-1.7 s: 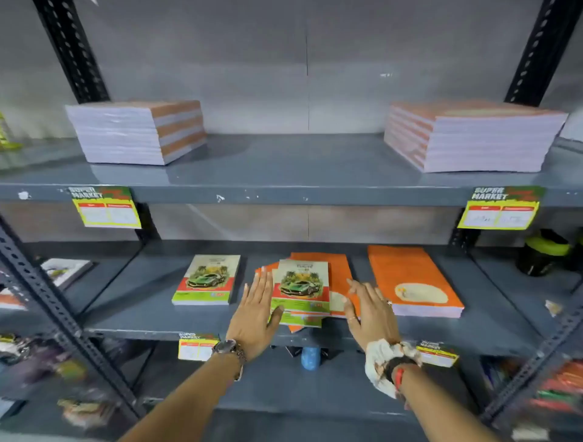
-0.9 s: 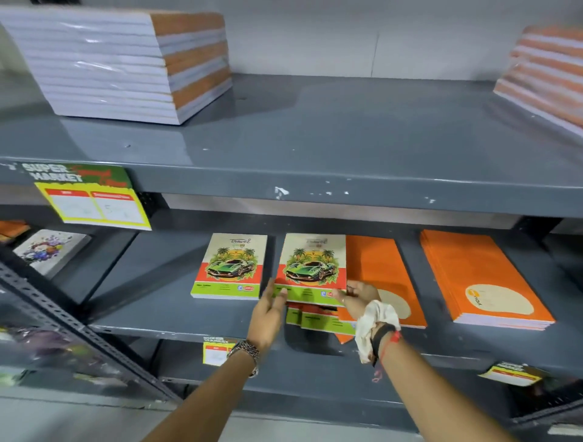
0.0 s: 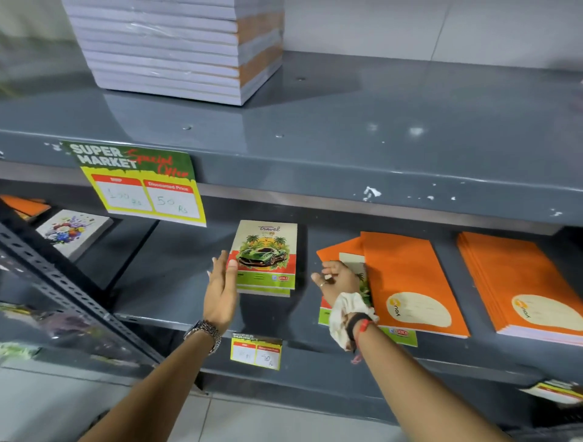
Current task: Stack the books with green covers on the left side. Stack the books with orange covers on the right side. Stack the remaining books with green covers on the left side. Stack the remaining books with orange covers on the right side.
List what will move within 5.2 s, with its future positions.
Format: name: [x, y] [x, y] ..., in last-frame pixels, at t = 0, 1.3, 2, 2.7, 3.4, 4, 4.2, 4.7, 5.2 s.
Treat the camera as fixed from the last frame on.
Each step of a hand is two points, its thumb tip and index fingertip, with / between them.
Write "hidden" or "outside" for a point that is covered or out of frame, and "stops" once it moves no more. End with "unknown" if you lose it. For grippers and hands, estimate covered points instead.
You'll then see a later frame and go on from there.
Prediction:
orange notebook: [410, 281] [497, 273] [521, 280] [529, 284] [529, 284] [529, 284] [529, 284] [529, 284] hidden
small bunch of green car-cover notebooks: [358, 278] [358, 278] [358, 278] [359, 291] [264, 256] [254, 253] stops
orange notebook: [341, 252] [341, 252] [341, 252] [341, 252] [341, 252] [368, 286] [367, 287] [408, 277] [511, 276]
left hand: [238, 260]/[233, 248] [484, 306]/[469, 275] [436, 294]/[422, 270] [335, 308]/[333, 279] [238, 271]/[233, 250] [350, 308]/[353, 302] [367, 306]/[363, 304] [409, 311]/[404, 288] [511, 306]/[500, 285]
right hand: [321, 277]/[327, 270] [575, 313]/[568, 305] [572, 305]/[568, 288] [390, 322]/[393, 316] [286, 270]/[291, 266] [430, 299]/[441, 289] [420, 308]/[431, 304] [479, 314]/[477, 305] outside

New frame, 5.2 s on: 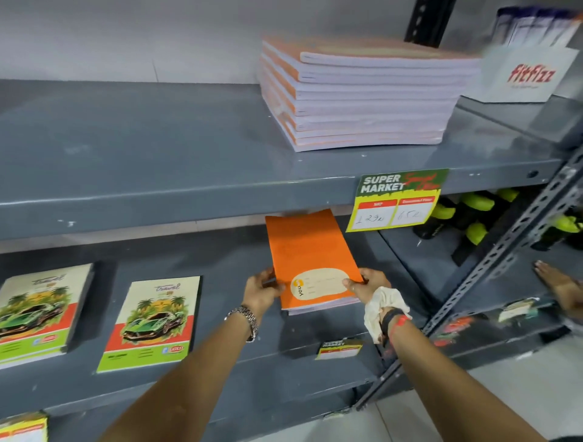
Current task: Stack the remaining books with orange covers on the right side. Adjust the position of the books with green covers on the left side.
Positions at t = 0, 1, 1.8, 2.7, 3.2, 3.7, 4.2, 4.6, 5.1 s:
green car-cover notebook: [154, 323] [161, 319] [58, 306] [28, 312] [21, 313] [29, 313] [23, 315] stops
stack of green car-cover notebooks: [38, 317] [38, 317] [38, 317] [27, 319] [21, 320] [30, 320] [25, 320] stops
left hand: [284, 289]/[281, 272] [129, 346]/[119, 326] outside outside outside outside outside outside outside
right hand: [344, 281]/[347, 277] [181, 346]/[190, 341] [69, 343]/[89, 322] [43, 311]/[57, 314] [19, 337]/[50, 306] [41, 350]/[37, 327] [29, 361]/[54, 311] [53, 359]/[46, 334] [47, 357]/[59, 322]

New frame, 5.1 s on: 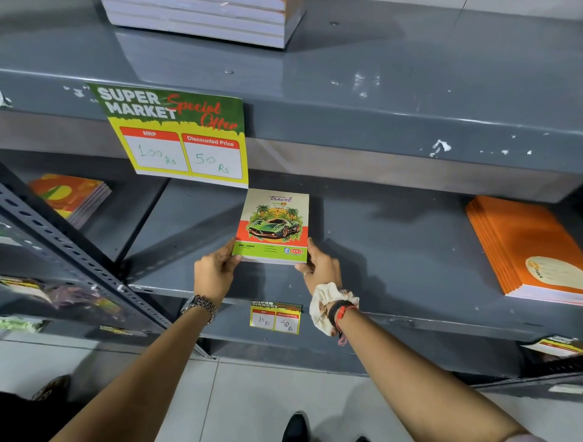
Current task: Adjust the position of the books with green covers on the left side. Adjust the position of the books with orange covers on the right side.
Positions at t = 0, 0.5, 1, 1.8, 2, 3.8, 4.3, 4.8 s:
left hand: [237, 254]/[233, 237] [235, 253]/[234, 237] [234, 245]/[231, 223] [526, 284]/[506, 268] [547, 278]/[530, 265] [542, 266]/[527, 265] [547, 269]/[540, 263] [558, 268]/[549, 262]
right hand: [299, 265]/[304, 239] [302, 264]/[303, 239] [351, 264]/[357, 242] outside outside outside unknown

